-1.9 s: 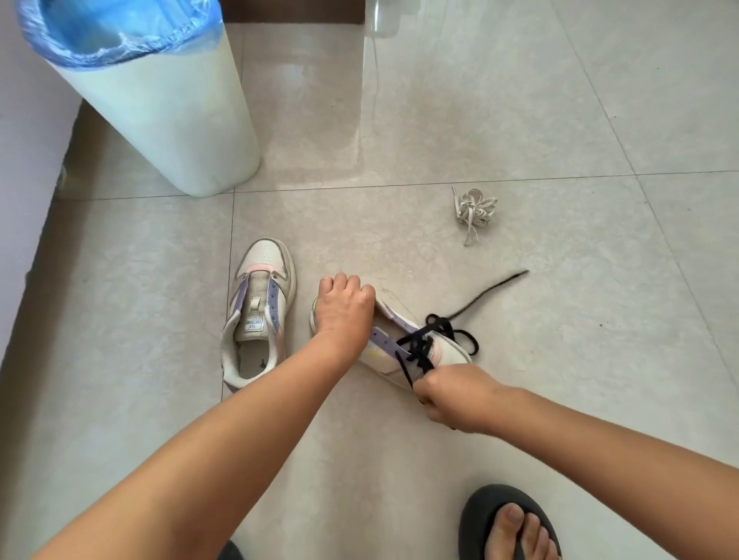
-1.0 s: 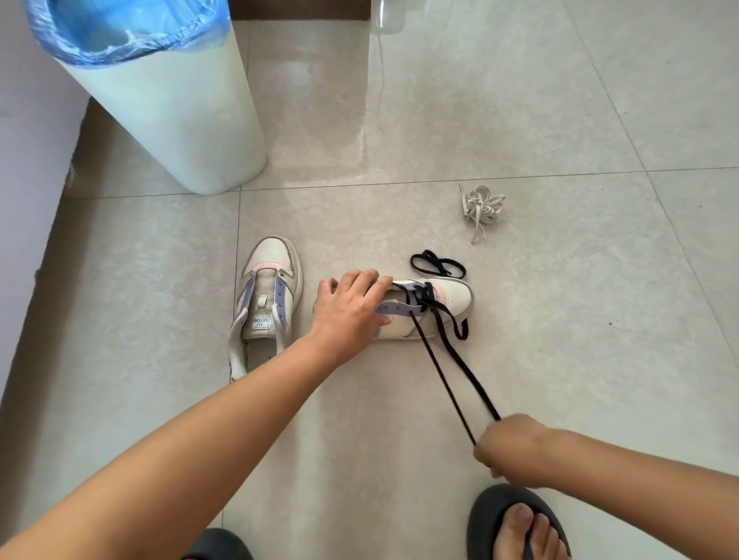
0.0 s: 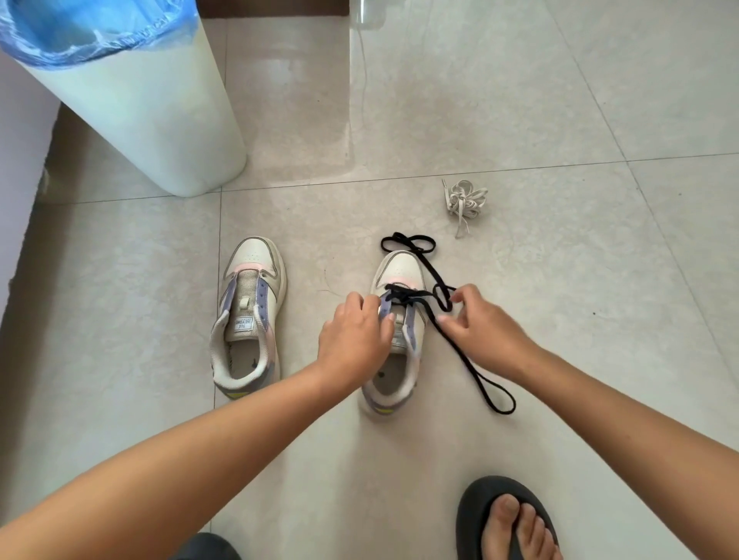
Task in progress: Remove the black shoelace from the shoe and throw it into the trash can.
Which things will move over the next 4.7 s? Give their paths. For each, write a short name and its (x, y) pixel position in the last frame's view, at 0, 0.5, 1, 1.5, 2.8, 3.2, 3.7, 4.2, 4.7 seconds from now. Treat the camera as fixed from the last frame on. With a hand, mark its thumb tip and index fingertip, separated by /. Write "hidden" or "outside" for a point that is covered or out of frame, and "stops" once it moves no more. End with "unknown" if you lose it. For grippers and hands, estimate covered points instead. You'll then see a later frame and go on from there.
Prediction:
white and purple sneaker: (395, 333) (402, 340) (408, 335) (411, 337) (428, 302) stops
black shoelace: (441, 300) (434, 286) (423, 296) (444, 298) (425, 258) (416, 276) (427, 256) (408, 282) (407, 292)
left hand: (390, 309)/(376, 301) (391, 309)/(395, 301) (405, 317)/(378, 313) (356, 320)/(381, 311) (406, 347)/(382, 334) (390, 341)/(381, 340) (406, 350)/(396, 341) (403, 365)/(398, 360) (382, 374)/(374, 327)
right hand: (437, 311)/(451, 298) (411, 323)/(421, 301) (419, 302)/(428, 297) (469, 311)/(479, 283) (436, 320)/(448, 311) (450, 310)/(465, 303) (441, 321)/(456, 311) (422, 327)/(426, 358) (421, 364)/(429, 380)

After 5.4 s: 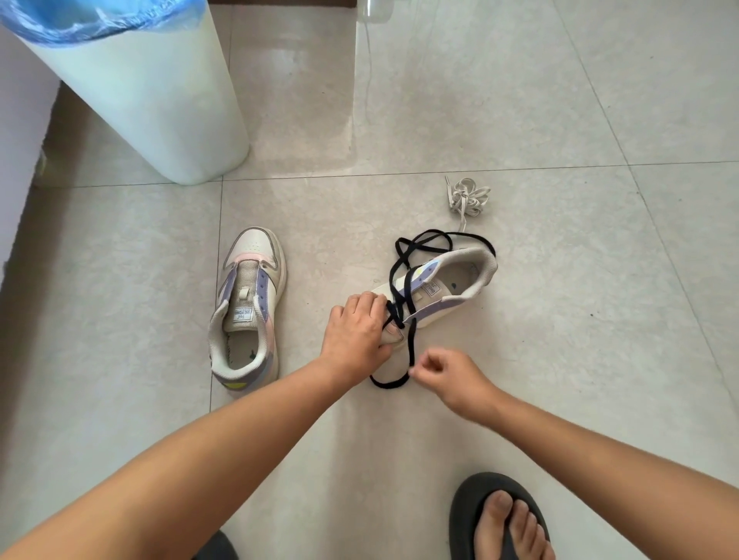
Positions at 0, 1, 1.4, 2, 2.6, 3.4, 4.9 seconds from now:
white and purple sneaker: (427, 296) (425, 291) (425, 289) (423, 291) (391, 334) (390, 326) (386, 320)
black shoelace: (406, 291) (409, 322) (409, 324) (391, 319) (391, 319) (416, 267) (374, 261)
left hand: (389, 334)/(380, 300) (391, 325)/(378, 296) (391, 324)/(380, 294) (383, 328)/(381, 290) (385, 297)/(364, 285) (382, 307)/(405, 289) (385, 311)/(383, 305)
right hand: (406, 369)/(420, 380) (417, 424)/(424, 424) (413, 372)/(428, 381) (427, 295)/(437, 286) (426, 309)/(426, 307) (421, 208)/(419, 192) (423, 348)/(416, 332)

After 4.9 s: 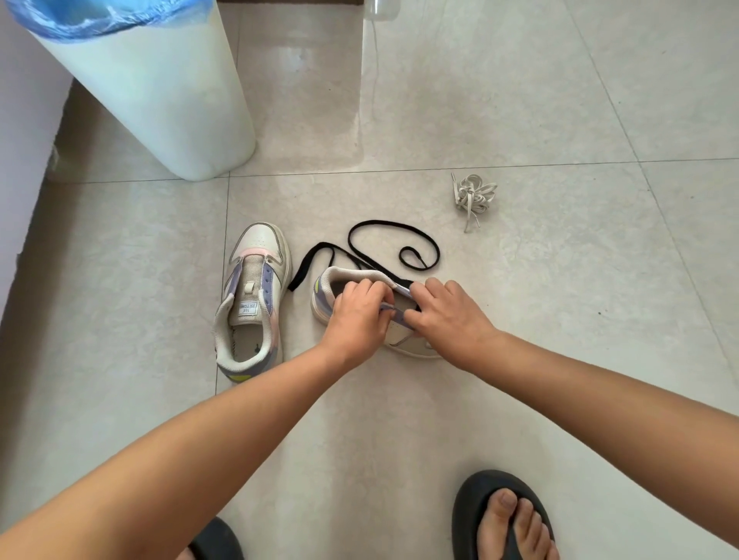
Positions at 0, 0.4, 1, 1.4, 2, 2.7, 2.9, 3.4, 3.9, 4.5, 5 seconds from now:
white and purple sneaker: (390, 315) (393, 316) (393, 314) (393, 311) (397, 307) (398, 305) (399, 305) (397, 303) (391, 298) stops
black shoelace: (379, 256) (397, 271) (398, 270) (399, 270) (408, 272) (422, 281) (421, 273) (430, 308) (424, 301) (425, 308) (424, 296)
left hand: (390, 306)/(387, 300) (396, 308)/(391, 303) (396, 280)/(389, 305) (394, 280)/(388, 304) (392, 279)/(391, 300) (391, 276)/(391, 296) (391, 275)/(390, 297) (391, 274)/(391, 296) (384, 268)/(384, 292) stops
right hand: (428, 344)/(420, 327) (425, 323)/(441, 323) (433, 328)/(451, 328) (446, 331)/(444, 333) (456, 350)/(458, 335) (443, 346)/(455, 349) (427, 313)/(427, 312) (433, 344)/(444, 340) (430, 332)/(434, 331) (455, 414)/(456, 416) (413, 324)/(425, 335)

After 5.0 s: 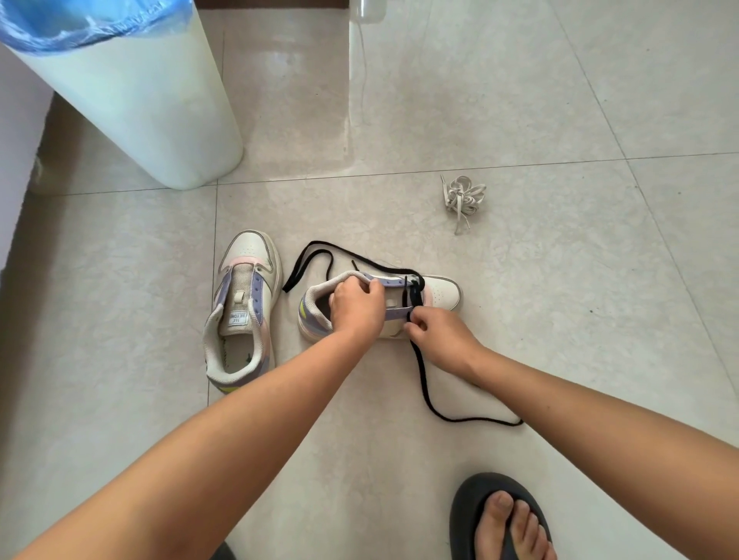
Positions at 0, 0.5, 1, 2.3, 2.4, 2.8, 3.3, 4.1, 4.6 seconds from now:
white and purple sneaker: (382, 307) (394, 318) (396, 330) (388, 321) (391, 314) (408, 304) (407, 300) (414, 316) (421, 310)
black shoelace: (416, 300) (419, 295) (411, 290) (457, 266) (459, 264) (478, 247) (476, 249) (470, 257) (469, 256)
left hand: (373, 278)/(374, 299) (401, 317)/(408, 328) (386, 294)/(402, 274) (405, 342)/(388, 313) (417, 341)/(392, 304) (388, 295)/(390, 276) (368, 282)/(388, 279) (382, 305)/(384, 295) (382, 303)/(377, 304)
right hand: (406, 329)/(418, 339) (440, 307)/(446, 290) (427, 305)/(428, 296) (523, 259)/(532, 266) (529, 251)/(535, 256) (535, 223)/(547, 225) (412, 329)/(417, 260) (422, 326)/(416, 273) (435, 330)/(427, 262)

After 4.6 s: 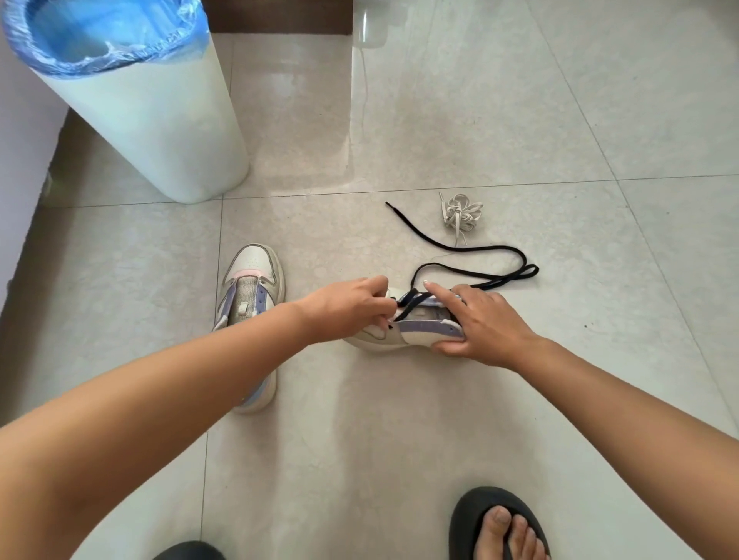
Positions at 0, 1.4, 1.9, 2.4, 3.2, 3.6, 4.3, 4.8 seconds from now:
white and purple sneaker: (420, 323) (429, 319) (433, 312) (434, 312) (434, 315) (465, 305) (436, 321) (434, 329)
black shoelace: (468, 271) (463, 273) (447, 274) (440, 277) (424, 281) (408, 277) (384, 309) (408, 300)
left hand: (383, 316)/(378, 317) (377, 318)/(377, 323) (340, 293)/(343, 292) (336, 302)/(330, 304) (378, 314)/(383, 311) (350, 346)/(343, 340) (355, 359)/(355, 354) (403, 305)/(398, 289)
right hand: (434, 343)/(427, 277) (435, 340)/(442, 290) (442, 333)/(452, 284) (445, 333)/(456, 285) (445, 332)/(456, 288) (469, 322)/(485, 282) (444, 339)/(453, 294) (443, 353)/(451, 305)

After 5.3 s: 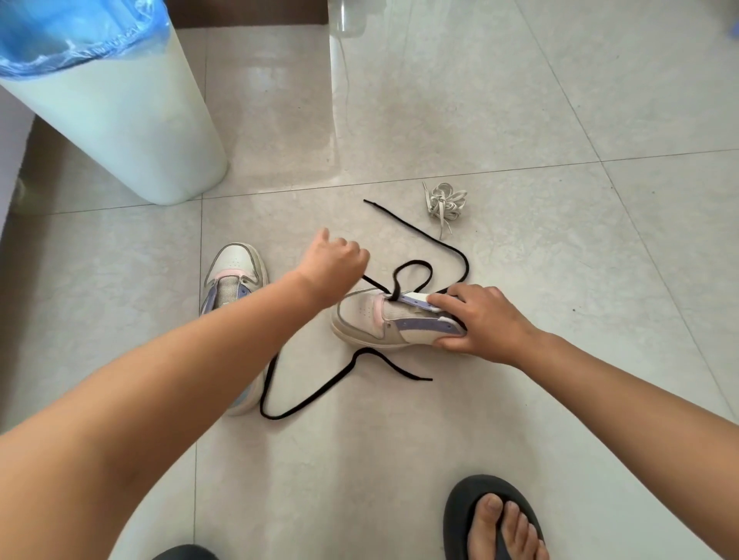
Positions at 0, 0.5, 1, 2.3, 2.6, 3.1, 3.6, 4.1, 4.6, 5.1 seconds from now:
white and purple sneaker: (411, 321) (453, 332) (421, 335) (436, 314) (440, 309) (484, 329) (421, 298) (404, 298) stops
black shoelace: (375, 284) (343, 290) (326, 292) (324, 331) (328, 324) (306, 296) (319, 346) (341, 396) (265, 122) outside
left hand: (339, 258)/(352, 253) (255, 267)/(263, 263) (382, 299)/(385, 296) (395, 281)/(397, 280) (353, 217)/(354, 217) (302, 232)/(298, 232) (332, 401)/(348, 317) (333, 386)/(342, 376) (133, 25)/(160, 2) outside
right hand: (439, 345)/(433, 303) (478, 358)/(468, 309) (451, 358)/(439, 309) (466, 336)/(457, 287) (464, 331)/(457, 285) (508, 353)/(510, 309) (421, 316)/(452, 282) (362, 321)/(351, 279) (271, 167)/(271, 186) outside

